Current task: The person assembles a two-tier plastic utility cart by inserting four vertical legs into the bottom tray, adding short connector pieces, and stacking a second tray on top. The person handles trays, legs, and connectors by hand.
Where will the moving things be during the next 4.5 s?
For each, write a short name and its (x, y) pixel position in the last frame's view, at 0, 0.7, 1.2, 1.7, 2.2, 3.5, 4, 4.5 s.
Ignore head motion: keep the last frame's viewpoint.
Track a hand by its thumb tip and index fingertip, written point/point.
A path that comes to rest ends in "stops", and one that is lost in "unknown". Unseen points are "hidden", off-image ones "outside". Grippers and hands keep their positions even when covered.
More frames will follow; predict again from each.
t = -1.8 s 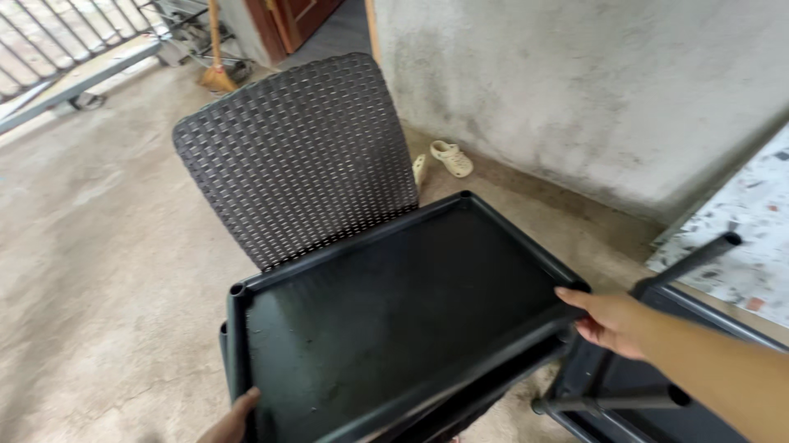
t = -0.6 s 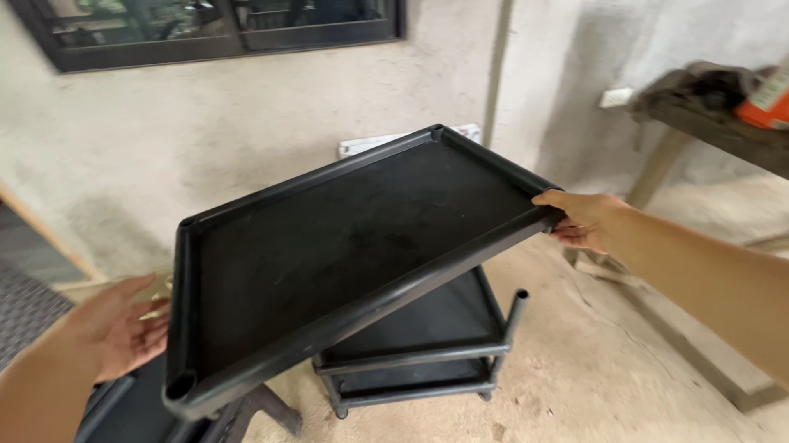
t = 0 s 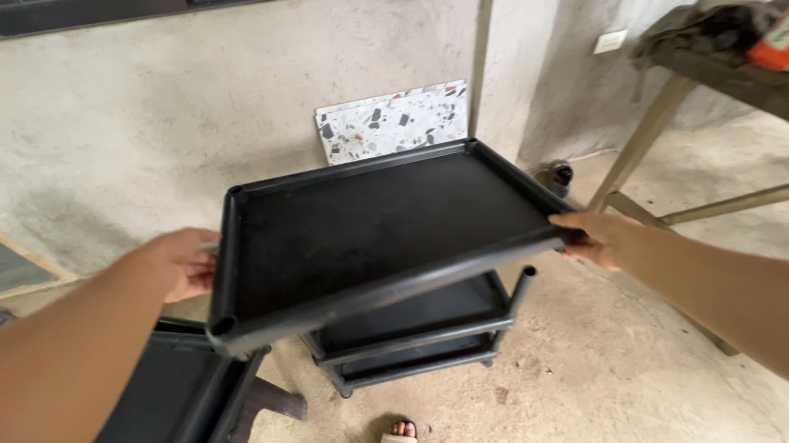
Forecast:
black plastic cart tray: (382, 234) (390, 235) (396, 238) (401, 234) (404, 240) stops
left hand: (213, 242)/(223, 250) (266, 239)/(267, 243) (272, 241)/(273, 244) (279, 237)/(279, 240) (284, 255)/(283, 256) (289, 298)/(286, 311) (286, 314)/(288, 320) (282, 318)/(282, 327)
right hand: (552, 223)/(557, 233) (526, 247)/(535, 260) (526, 250)/(535, 263) (526, 252)/(535, 265) (526, 261)/(535, 272) (520, 259)/(534, 273) (530, 257)/(533, 266) (535, 259)/(540, 269)

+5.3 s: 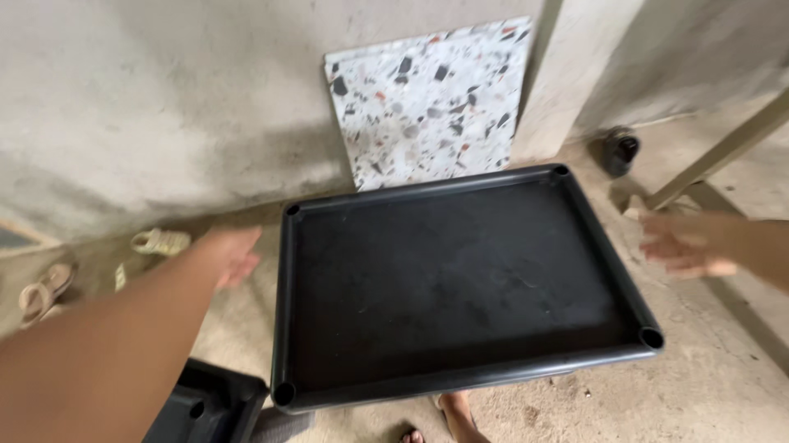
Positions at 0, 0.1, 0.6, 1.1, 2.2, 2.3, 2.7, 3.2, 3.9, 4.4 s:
black plastic cart tray: (450, 277) (450, 277) (441, 307) (438, 313) (445, 302) (437, 305) (441, 305) (437, 306) (445, 296) (443, 293)
left hand: (254, 232)/(252, 245) (272, 213)/(265, 227) (296, 218)/(296, 232) (291, 219)/(282, 233) (294, 196)/(281, 226) (294, 197)/(280, 225) (290, 211)/(280, 231) (286, 214)/(277, 233) (285, 215)/(278, 235) (298, 206)/(285, 220)
right hand: (640, 219)/(643, 239) (617, 189)/(620, 208) (538, 178)/(539, 194) (540, 183)/(544, 201) (549, 177)/(556, 206) (541, 191)/(547, 213) (538, 194)/(545, 213) (540, 191)/(549, 211) (545, 182)/(557, 203) (535, 182)/(542, 203)

